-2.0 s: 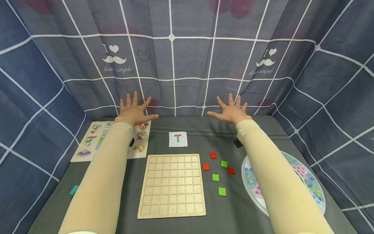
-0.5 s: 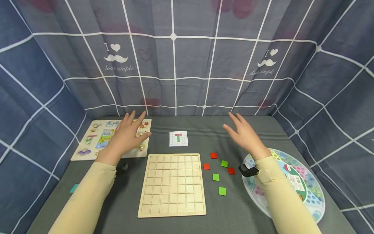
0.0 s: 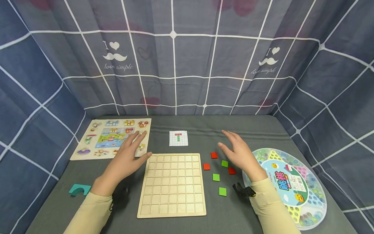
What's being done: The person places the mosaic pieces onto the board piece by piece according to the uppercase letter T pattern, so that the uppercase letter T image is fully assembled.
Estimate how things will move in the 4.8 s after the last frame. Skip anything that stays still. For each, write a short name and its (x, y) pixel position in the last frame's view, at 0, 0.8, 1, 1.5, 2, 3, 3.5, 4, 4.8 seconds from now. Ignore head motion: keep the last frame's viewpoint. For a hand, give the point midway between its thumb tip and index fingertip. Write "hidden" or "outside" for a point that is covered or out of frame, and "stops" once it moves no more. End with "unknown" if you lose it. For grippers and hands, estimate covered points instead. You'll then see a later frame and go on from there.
red square mosaic tile: (207, 166) (207, 166) (207, 166) (206, 166) (207, 166) (197, 160) (181, 160) (169, 164) (167, 165)
left hand: (146, 143) (145, 173) (145, 176) (146, 180) (146, 181) unknown
right hand: (220, 138) (211, 156) (209, 160) (206, 165) (206, 167) (196, 161) (180, 162) (168, 165) (165, 167)

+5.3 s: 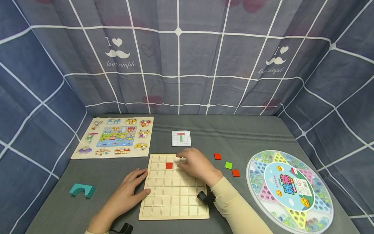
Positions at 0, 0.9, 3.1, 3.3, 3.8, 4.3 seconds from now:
red square mosaic tile: (218, 157) (218, 157) (214, 157) (213, 156) (205, 155) (186, 160)
right hand: (176, 162) (211, 154) (214, 158) (212, 158) (204, 158) (185, 161)

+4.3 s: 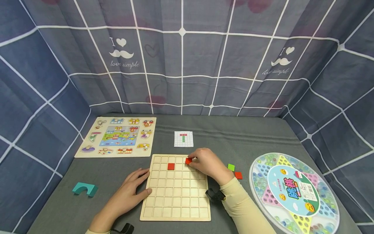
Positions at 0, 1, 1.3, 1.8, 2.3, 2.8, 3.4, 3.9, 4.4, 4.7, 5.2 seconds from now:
red square mosaic tile: (188, 161) (179, 167) stops
red square mosaic tile: (238, 175) (238, 175) (238, 175) (238, 175) (238, 175) (238, 175) (238, 174) (226, 167) (199, 162) (189, 165) (186, 167)
right hand: (188, 162) (182, 165) (193, 164) (220, 165) (237, 171) (238, 178) (238, 179) (225, 170) (198, 166) (189, 168) (186, 170)

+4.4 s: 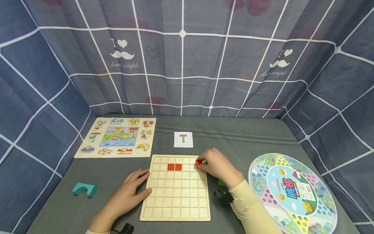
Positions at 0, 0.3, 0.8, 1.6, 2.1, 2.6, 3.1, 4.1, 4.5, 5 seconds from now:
red square mosaic tile: (199, 162) (189, 165) (185, 167) stops
green square mosaic tile: (231, 168) (231, 168) (231, 168) (231, 168) (231, 168) (230, 168) (230, 168) (202, 168) (186, 170) (179, 174)
right hand: (198, 166) (189, 168) (186, 170) (212, 164) (227, 167) (230, 169) (230, 169) (201, 170) (185, 173) (179, 177)

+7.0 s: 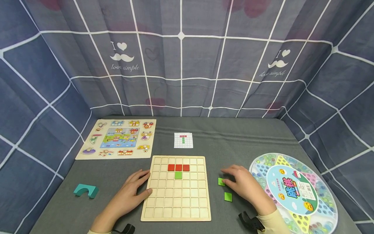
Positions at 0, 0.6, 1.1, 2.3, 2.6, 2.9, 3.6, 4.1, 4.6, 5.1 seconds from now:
green square mosaic tile: (221, 181) (221, 182) (221, 181) (190, 178) (182, 181) (178, 183) stops
right hand: (220, 177) (220, 182) (221, 183) (189, 181) (180, 183) (177, 185) (177, 186) (182, 183) (205, 182) (222, 189)

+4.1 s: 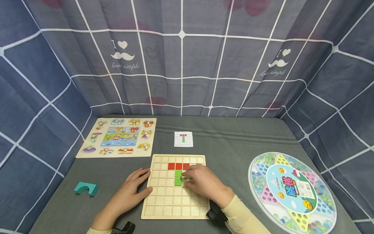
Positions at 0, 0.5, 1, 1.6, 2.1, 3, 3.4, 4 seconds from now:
green square mosaic tile: (228, 195) (228, 195) (228, 195) (228, 195) (228, 194) (206, 187) (189, 188) hidden
right hand: (182, 181) (205, 180) (221, 188) (225, 196) (226, 197) (204, 189) (186, 191) unknown

